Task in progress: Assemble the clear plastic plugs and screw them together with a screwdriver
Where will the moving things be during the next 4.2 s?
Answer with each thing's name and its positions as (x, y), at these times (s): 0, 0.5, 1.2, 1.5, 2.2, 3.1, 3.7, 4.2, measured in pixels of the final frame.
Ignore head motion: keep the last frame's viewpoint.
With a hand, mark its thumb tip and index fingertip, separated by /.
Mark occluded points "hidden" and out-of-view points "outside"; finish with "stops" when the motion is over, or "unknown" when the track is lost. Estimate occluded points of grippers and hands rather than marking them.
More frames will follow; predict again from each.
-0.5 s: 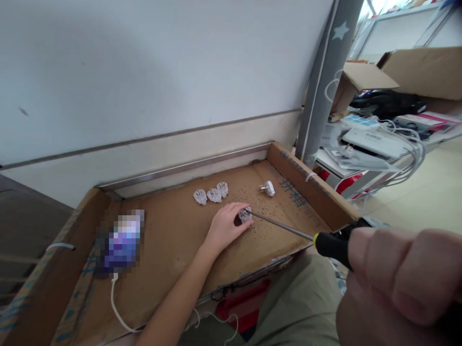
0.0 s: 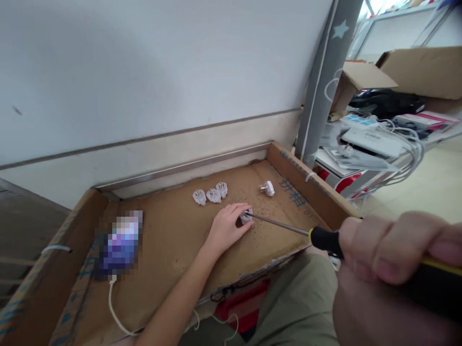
black and yellow screwdriver: hidden (289, 190) (258, 167) (272, 158) (253, 160) (247, 162) (248, 165) (246, 155)
left hand: (251, 223)/(252, 209) (250, 221)/(249, 209) (248, 220)/(245, 207) (249, 219)/(247, 205) (245, 209)/(245, 205) (246, 212)/(243, 207) stops

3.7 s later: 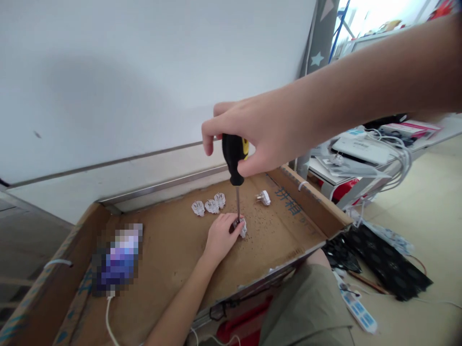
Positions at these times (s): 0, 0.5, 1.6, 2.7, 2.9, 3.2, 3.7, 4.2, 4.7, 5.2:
black and yellow screwdriver: (237, 177) (236, 167) (235, 172) stops
right hand: (234, 165)/(215, 154) (235, 151)/(209, 141) (236, 159)/(219, 151) (235, 157)/(213, 151) (229, 158)/(201, 147) (228, 166)/(217, 143) (221, 159)/(203, 146) (225, 161)/(211, 151) (233, 162)/(210, 148) (241, 159)/(211, 152)

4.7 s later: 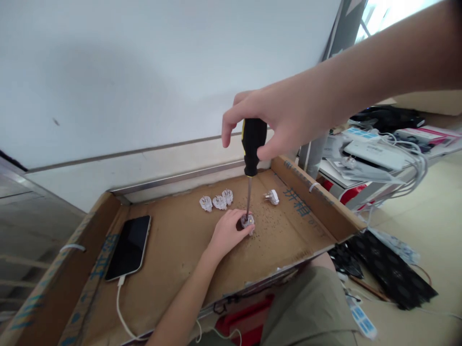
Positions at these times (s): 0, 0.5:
right hand: (254, 157)/(229, 142) (263, 155)/(230, 146)

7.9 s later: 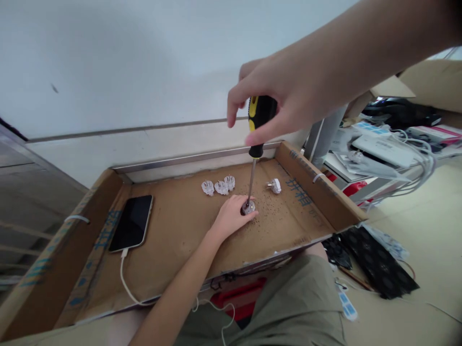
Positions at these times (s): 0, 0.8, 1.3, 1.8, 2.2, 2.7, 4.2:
black and yellow screwdriver: (256, 151) (269, 156) (260, 153) (254, 155) (254, 151) hidden (261, 155)
right hand: (257, 132)/(237, 123) (264, 134)/(263, 122) (240, 124)/(250, 118) (243, 131)/(228, 117) (254, 137)/(247, 130) unknown

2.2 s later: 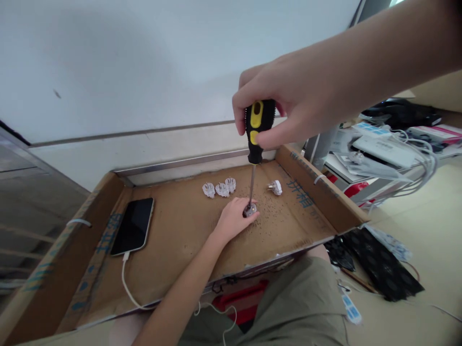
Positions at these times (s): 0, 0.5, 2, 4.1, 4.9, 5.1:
black and yellow screwdriver: (255, 156) hidden (262, 158) (299, 142) (284, 208) (284, 208)
left hand: (257, 214)/(257, 205) (257, 214)/(257, 204) (256, 214)/(255, 202) (238, 198)/(239, 191) (234, 199)/(236, 194) (234, 203)/(237, 194)

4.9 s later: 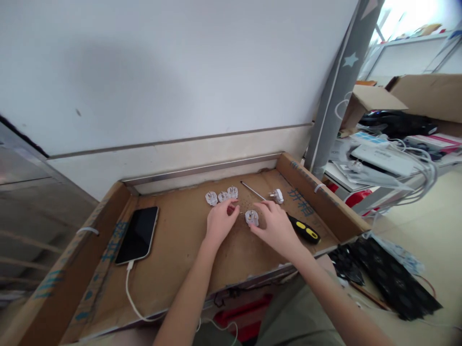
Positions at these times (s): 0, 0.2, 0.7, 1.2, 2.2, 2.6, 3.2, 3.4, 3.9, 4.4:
white plastic plug body: (252, 218) (255, 217) (242, 204) (245, 201) (251, 215) stops
left hand: (237, 208)/(239, 203) (237, 212)/(240, 202) (244, 215)/(241, 199) (248, 215)/(244, 198) (243, 206)/(240, 198) stops
right hand: (258, 221)/(258, 208) (251, 217)/(254, 211) (241, 204)/(241, 197) (244, 204)/(245, 196) (252, 198)/(250, 191) (248, 202)/(246, 198) (248, 202)/(245, 200) (248, 202)/(245, 201) (254, 196)/(251, 194) (252, 200)/(249, 198)

